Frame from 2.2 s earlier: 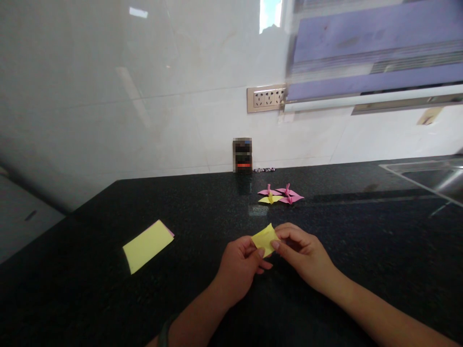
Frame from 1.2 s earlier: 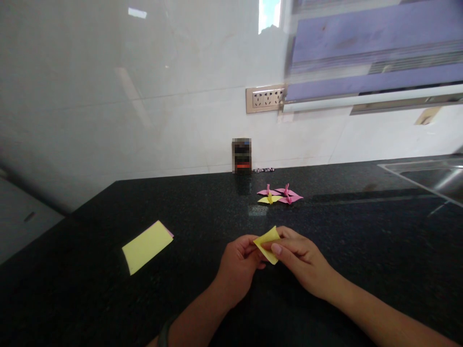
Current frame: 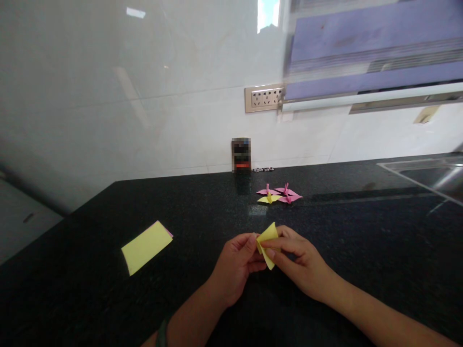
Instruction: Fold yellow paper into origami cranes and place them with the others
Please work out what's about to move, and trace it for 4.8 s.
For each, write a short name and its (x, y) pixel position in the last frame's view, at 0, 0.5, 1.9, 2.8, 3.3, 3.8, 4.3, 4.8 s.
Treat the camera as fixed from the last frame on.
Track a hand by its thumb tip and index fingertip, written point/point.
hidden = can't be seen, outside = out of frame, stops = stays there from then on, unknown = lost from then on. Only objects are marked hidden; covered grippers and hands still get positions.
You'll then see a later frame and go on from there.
folded yellow origami paper: (267, 244) (267, 246) (266, 248) (267, 254) (267, 252) (270, 253) (274, 249) (272, 262)
left hand: (258, 236)/(268, 241) (258, 235)/(270, 241) (259, 237)/(267, 242) (267, 245)/(270, 246) (268, 249)/(269, 248) (274, 258)/(274, 248) (269, 249)/(275, 246) (268, 252)/(276, 252)
right hand: (270, 251)/(257, 248) (269, 255)/(267, 269) (273, 244)/(275, 230) (274, 240)/(268, 240) (275, 239)/(270, 239) (273, 247)/(269, 233) (273, 242)/(272, 237) (277, 249)/(265, 247)

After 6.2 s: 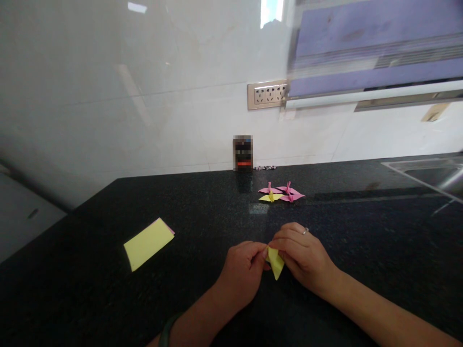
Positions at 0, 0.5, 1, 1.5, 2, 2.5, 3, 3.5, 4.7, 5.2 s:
folded yellow origami paper: (276, 262) (270, 261) (270, 255) (272, 245) (275, 244) (272, 253) (266, 246) (264, 250) (274, 245) (275, 243)
left hand: (267, 250)/(275, 261) (267, 248)/(277, 250) (268, 246)/(274, 246) (263, 246)/(270, 244) (268, 240)/(273, 236) (273, 243)/(277, 241) (263, 235)/(272, 243) (262, 237)/(272, 245) (278, 258)/(275, 245) (271, 254)/(274, 243)
right hand: (279, 249)/(269, 249) (278, 254)/(269, 249) (280, 259)/(270, 256) (275, 242)/(274, 254) (277, 249)/(274, 256) (271, 253)/(270, 265) (273, 264)/(266, 260) (269, 270)/(262, 272) (276, 243)/(273, 243) (277, 242)/(277, 242)

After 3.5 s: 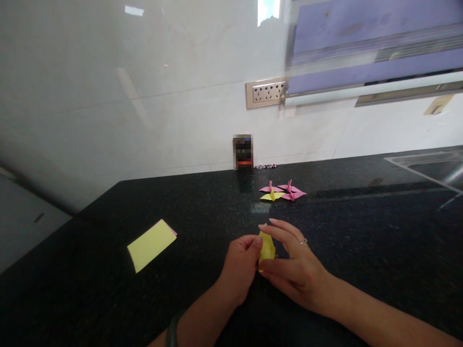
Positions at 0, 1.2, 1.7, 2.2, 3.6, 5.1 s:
folded yellow origami paper: (266, 249) (276, 244) (277, 241) (275, 247) (272, 251) (274, 251)
left hand: (263, 236)/(274, 244) (280, 256)/(277, 244) (273, 253)/(276, 242) (262, 249)/(272, 245) (270, 246)/(271, 248) (268, 248)/(267, 233)
right hand: (271, 269)/(264, 272) (278, 241)/(275, 242) (279, 240)/(279, 240) (275, 247)/(275, 249) (276, 243)/(276, 234) (275, 242)/(275, 252)

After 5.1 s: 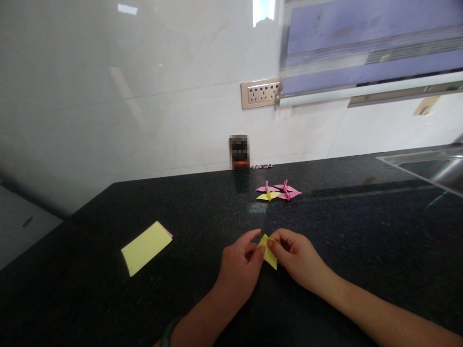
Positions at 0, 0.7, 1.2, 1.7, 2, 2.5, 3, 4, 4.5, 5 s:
folded yellow origami paper: (268, 252) (255, 240) (264, 249) (262, 248) (262, 249) (264, 249) (266, 249) (264, 254) (264, 249) (265, 240)
left hand: (263, 248)/(262, 233) (254, 236)/(259, 237) (265, 245)/(270, 254) (260, 240)/(269, 246) (261, 240)/(268, 249) (259, 238)/(263, 258) (261, 241)/(267, 258) (259, 238)/(261, 250) (258, 238)/(257, 241) (259, 241)/(252, 233)
right hand: (270, 242)/(270, 253) (270, 248)/(271, 259) (271, 245)/(271, 252) (268, 240)/(266, 248) (268, 239)/(270, 249) (268, 239)/(271, 252) (268, 237)/(273, 252) (265, 243)/(274, 259) (268, 241)/(272, 254) (271, 240)/(278, 248)

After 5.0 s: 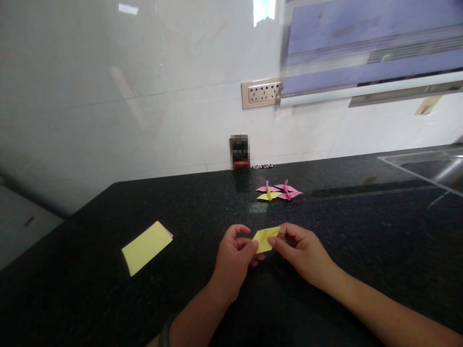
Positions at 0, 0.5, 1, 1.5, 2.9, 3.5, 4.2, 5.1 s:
folded yellow origami paper: (265, 240) (266, 253) (265, 253) (266, 252) (262, 262) (262, 262) (265, 264) (263, 260)
left hand: (260, 241)/(252, 233) (269, 246)/(269, 245) (268, 249)/(268, 236) (267, 250)/(270, 236) (266, 243)/(271, 251) (266, 243)/(270, 250) (269, 247)/(272, 252) (266, 252)/(264, 246)
right hand: (271, 240)/(279, 247) (270, 241)/(268, 245) (273, 235)/(269, 244) (274, 234)/(266, 237) (270, 240)/(264, 244) (267, 244)/(264, 242) (265, 248)/(266, 245) (273, 246)/(267, 249)

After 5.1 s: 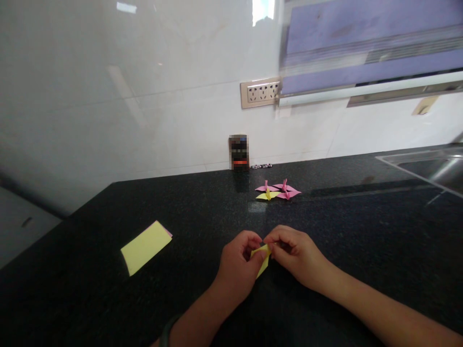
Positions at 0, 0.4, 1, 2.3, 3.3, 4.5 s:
folded yellow origami paper: (262, 259) (262, 259) (260, 259) (257, 243) (265, 256) (266, 258)
left hand: (265, 251)/(263, 246) (265, 251)/(260, 243) (261, 241)/(262, 247) (269, 254)/(262, 236) (264, 246)/(264, 241) (263, 249)/(266, 250)
right hand: (272, 246)/(266, 249) (276, 235)/(265, 230) (267, 243)/(266, 251) (268, 245)/(268, 251) (270, 249)/(273, 256) (267, 246)/(270, 255)

